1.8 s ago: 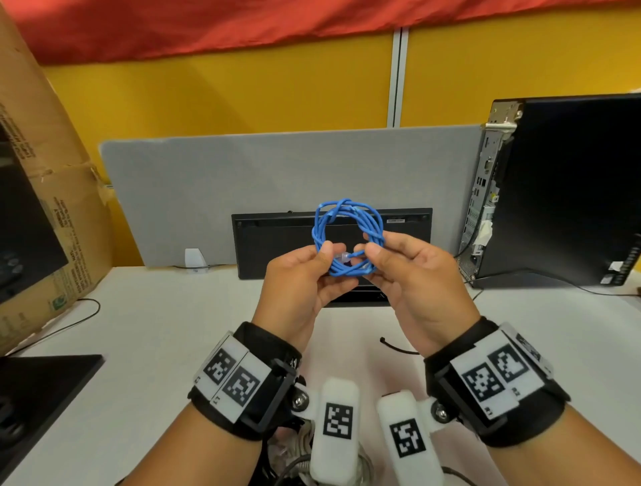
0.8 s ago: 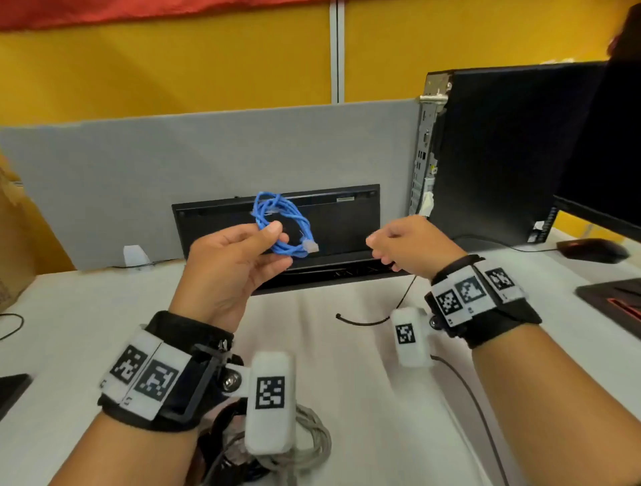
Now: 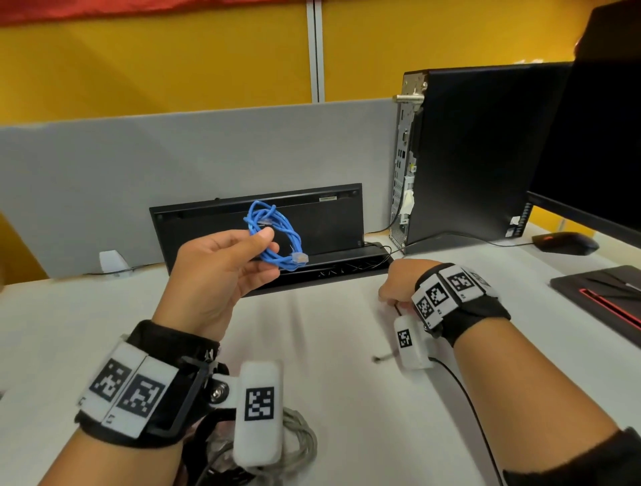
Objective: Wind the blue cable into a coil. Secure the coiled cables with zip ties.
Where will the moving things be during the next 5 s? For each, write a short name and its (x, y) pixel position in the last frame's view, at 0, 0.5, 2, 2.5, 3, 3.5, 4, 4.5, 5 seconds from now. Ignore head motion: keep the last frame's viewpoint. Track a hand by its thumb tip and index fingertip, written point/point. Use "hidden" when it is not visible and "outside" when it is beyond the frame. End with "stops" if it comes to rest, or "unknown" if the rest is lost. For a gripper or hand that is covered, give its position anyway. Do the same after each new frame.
blue network cable: (275, 235) (276, 233) (224, 203) (261, 217) (265, 245) (257, 270) (295, 299) (314, 316) (333, 333)
black zip tie: (398, 313) (347, 330) (261, 227) (207, 201) (225, 225) (273, 259) (305, 279) (277, 252) (299, 278)
left hand: (266, 231)/(274, 236) (271, 230)/(278, 238) (226, 218)/(221, 199) (269, 237)/(258, 219) (241, 221)/(255, 233) (214, 226)/(223, 234) (263, 235)/(268, 244) (280, 245)/(287, 232) (286, 268)/(299, 249)
right hand: (385, 294)/(394, 301) (373, 292)/(384, 289) (311, 231)/(309, 245) (261, 203)/(263, 216) (264, 234)/(272, 244) (348, 250)/(338, 250) (339, 213)/(331, 213) (294, 253)/(282, 242) (297, 254)/(292, 256)

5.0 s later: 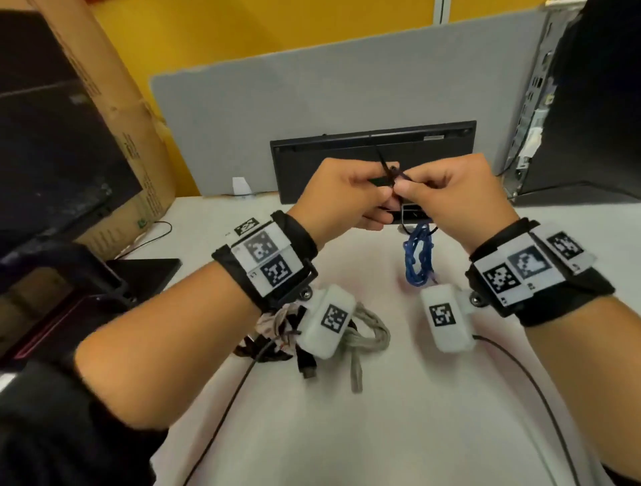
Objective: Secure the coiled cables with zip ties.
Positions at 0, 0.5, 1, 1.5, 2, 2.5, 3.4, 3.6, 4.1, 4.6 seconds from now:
blue network cable: (419, 255) (436, 269) (459, 263) (444, 260) (427, 264) (431, 247) (438, 274) (432, 277) (435, 280) (439, 276)
black zip tie: (397, 190) (402, 229) (424, 227) (425, 226) (410, 230) (414, 215) (413, 223) (410, 227) (413, 230) (417, 234)
coiled grey cable: (363, 331) (359, 333) (369, 193) (441, 195) (408, 205) (425, 233) (422, 271) (414, 275) (419, 273) (428, 268)
coiled black cable with thick plugs: (311, 351) (311, 351) (311, 351) (311, 351) (311, 351) (311, 351) (333, 325) (331, 324) (363, 229) (411, 178)
left hand: (383, 191)/(397, 176) (353, 306)/(337, 302) (344, 188)/(344, 188) (411, 178)/(404, 190) (380, 177)/(385, 186) (391, 160)/(390, 170) (333, 299)/(326, 292) (330, 301)/(319, 299) (356, 212)/(354, 215) (394, 191)/(387, 174)
right hand: (395, 180)/(391, 180) (385, 209)/(390, 225) (405, 203)/(412, 221) (422, 195)/(428, 214) (409, 198)/(409, 212) (420, 160)/(414, 162) (400, 187)/(401, 198) (397, 193)/(399, 205) (397, 197)/(398, 208) (401, 198)/(402, 212)

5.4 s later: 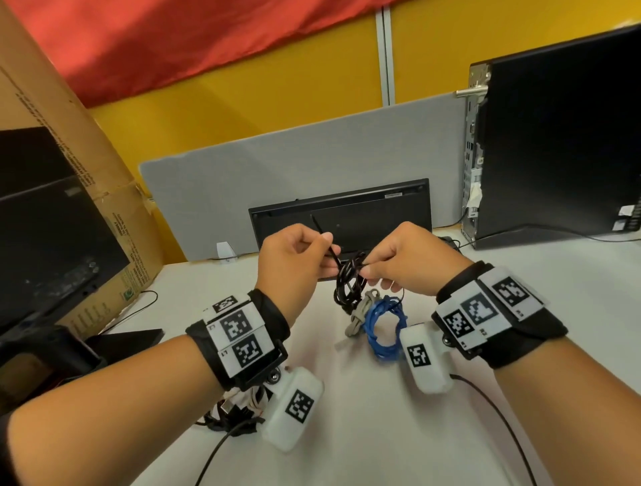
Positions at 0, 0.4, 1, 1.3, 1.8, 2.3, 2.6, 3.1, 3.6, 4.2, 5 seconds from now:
blue network cable: (385, 326) (385, 307) (392, 307) (382, 327) (370, 354) (383, 336) (384, 331) (387, 319) (387, 318) (395, 341) (393, 314)
black zip tie: (338, 264) (337, 282) (358, 270) (352, 284) (342, 306) (355, 296) (357, 296) (354, 290) (339, 262) (343, 288) (347, 278)
coiled grey cable: (363, 312) (361, 322) (371, 327) (361, 351) (345, 373) (362, 362) (365, 360) (365, 350) (365, 349) (365, 347) (367, 340)
coiled black cable with thick plugs: (350, 283) (347, 311) (354, 312) (331, 346) (304, 373) (330, 348) (335, 338) (341, 328) (341, 327) (352, 326) (345, 323)
coiled white USB cable: (245, 403) (245, 403) (245, 403) (245, 403) (260, 408) (284, 323) (279, 254) (319, 253) (325, 268) (336, 305) (309, 326)
left hand: (327, 235)/(330, 248) (320, 223)/(322, 237) (348, 231)/(350, 243) (310, 284)/(314, 298) (277, 376)/(263, 369) (297, 297)/(286, 306) (294, 237)/(294, 243) (353, 270)/(350, 268) (333, 251)/(342, 243) (329, 249)/(334, 252) (339, 242)/(342, 239)
right hand: (359, 267)/(361, 277) (366, 234)/(369, 241) (346, 247)/(342, 252) (338, 260)/(339, 270) (327, 286)/(328, 295) (338, 274)/(343, 286) (340, 270)/(350, 288) (345, 260)/(352, 279) (350, 255)/(343, 272) (370, 276)/(371, 288) (345, 251)/(338, 255)

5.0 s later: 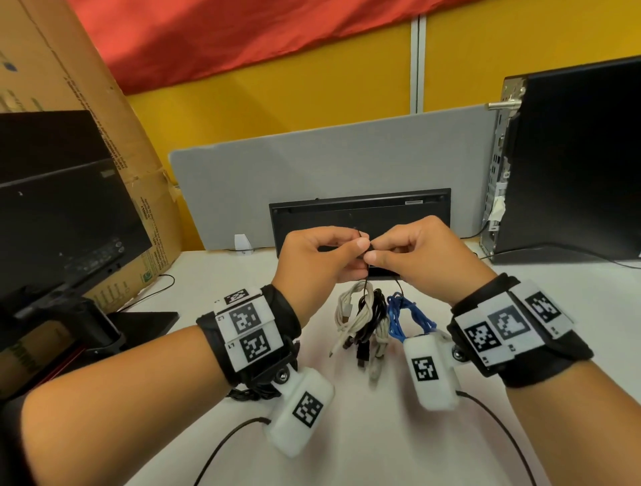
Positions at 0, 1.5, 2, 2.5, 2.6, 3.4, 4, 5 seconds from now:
blue network cable: (409, 318) (400, 329) (410, 322) (396, 328) (396, 320) (405, 316) (400, 322) (438, 302)
black zip tie: (366, 279) (372, 293) (345, 244) (395, 296) (341, 290) (367, 274) (366, 279) (399, 263)
coiled grey cable: (381, 341) (375, 358) (386, 345) (372, 342) (370, 340) (377, 340) (373, 347) (394, 337)
coiled black cable with thick plugs: (369, 319) (355, 338) (369, 330) (362, 325) (361, 318) (369, 314) (361, 327) (399, 306)
coiled white USB cable: (353, 311) (344, 336) (368, 329) (350, 338) (346, 324) (356, 330) (329, 349) (369, 277)
coiled thin black USB cable: hidden (322, 247) (362, 261) (337, 310) (337, 305) (349, 306) (328, 324) (367, 272)
coiled twisted black cable: (250, 391) (250, 391) (250, 391) (250, 391) (250, 391) (250, 391) (265, 351) (362, 180)
left hand: (361, 243)/(364, 240) (317, 237)/(311, 238) (345, 254)/(343, 252) (333, 243)/(339, 250) (329, 239)/(334, 246) (343, 257)/(352, 257) (260, 342)/(256, 337) (380, 208)/(383, 200)
right hand: (366, 252)/(359, 255) (359, 266)/(368, 288) (371, 257)/(369, 273) (376, 254)/(379, 271) (380, 243)/(374, 250) (363, 249)/(359, 258) (357, 256)/(354, 268) (391, 238)/(395, 258)

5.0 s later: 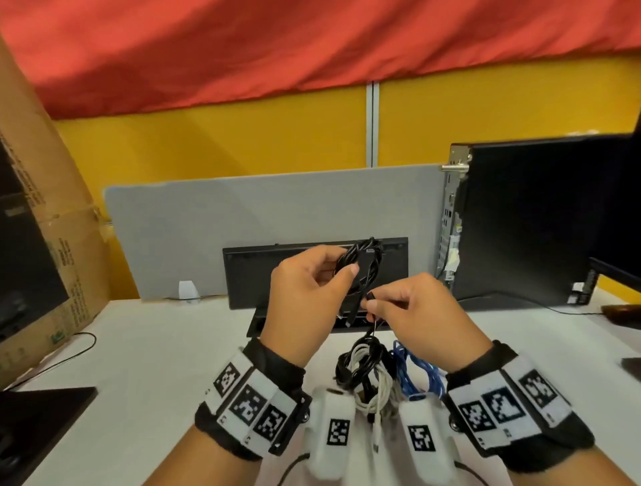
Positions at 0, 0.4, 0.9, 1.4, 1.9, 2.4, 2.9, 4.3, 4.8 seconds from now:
blue network cable: (417, 371) (406, 369) (404, 380) (384, 386) (386, 367) (386, 366) (385, 369) (382, 377) (382, 378)
black zip tie: (374, 326) (363, 329) (343, 334) (385, 354) (377, 348) (375, 339) (375, 345) stops
coiled grey cable: (373, 415) (381, 409) (373, 411) (361, 407) (366, 394) (365, 387) (365, 385) (364, 396) (360, 395)
coiled black cable with thick plugs: (377, 376) (368, 376) (364, 379) (353, 377) (350, 372) (349, 369) (349, 370) stops
coiled white USB cable: (373, 386) (361, 383) (357, 396) (340, 401) (346, 398) (344, 395) (344, 399) (339, 399) (338, 402)
coiled thin black USB cable: (359, 363) (350, 360) (345, 367) (330, 371) stops
coiled twisted black cable: (361, 265) (349, 306) (348, 318) (329, 342) (310, 388) (309, 391) (308, 395) stops
left hand: (354, 267)/(356, 259) (353, 301)/(359, 286) (342, 298)/(326, 279) (331, 298)/(332, 303) (336, 301)/(343, 305) (345, 305)/(351, 312) (346, 305)/(351, 310) (348, 307)/(354, 298) (352, 309)/(356, 302)
right hand: (364, 298)/(369, 320) (360, 303)/(363, 322) (355, 308)/(347, 323) (369, 301)/(368, 315) (374, 291)/(372, 280) (362, 298)/(357, 286) (361, 300)/(355, 288) (359, 297)/(358, 317) (363, 300)/(365, 322)

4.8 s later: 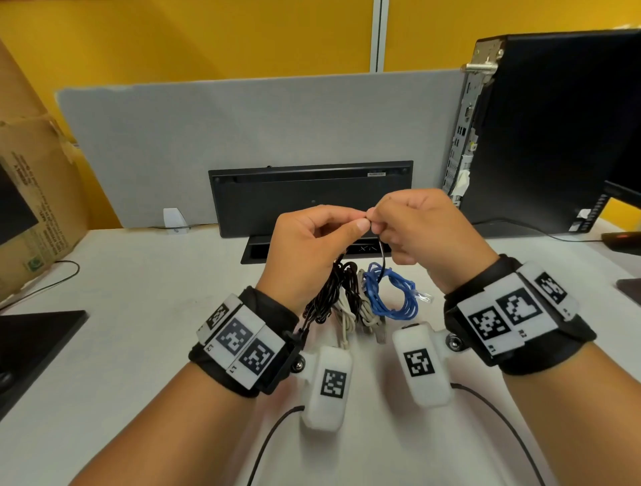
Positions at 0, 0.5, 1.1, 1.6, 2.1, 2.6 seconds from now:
blue network cable: (392, 292) (397, 295) (414, 292) (416, 282) (418, 280) (413, 278)
black zip tie: (383, 261) (388, 263) (390, 219) (387, 221) (386, 217) (374, 214)
coiled grey cable: (368, 309) (375, 311) (386, 317) (395, 313) (397, 304) (395, 303)
coiled black cable with thick plugs: (352, 288) (357, 289) (375, 289) stops
coiled white USB cable: (344, 316) (351, 319) (355, 312) (365, 319) stops
coiled thin black USB cable: (332, 289) (336, 291) (354, 287) (352, 296) stops
coiled twisted black cable: (319, 301) (323, 303) (337, 297) (333, 304) stops
left hand: (361, 222)/(365, 214) (358, 231)/(364, 226) (359, 259)/(368, 260) (362, 263)/(367, 266) (363, 267)/(368, 261) (356, 259)/(362, 257)
right hand: (373, 213)/(376, 233) (377, 211)/(376, 228) (432, 165)/(431, 175) (426, 164)/(425, 182) (413, 168)/(413, 192) (399, 182)/(411, 205)

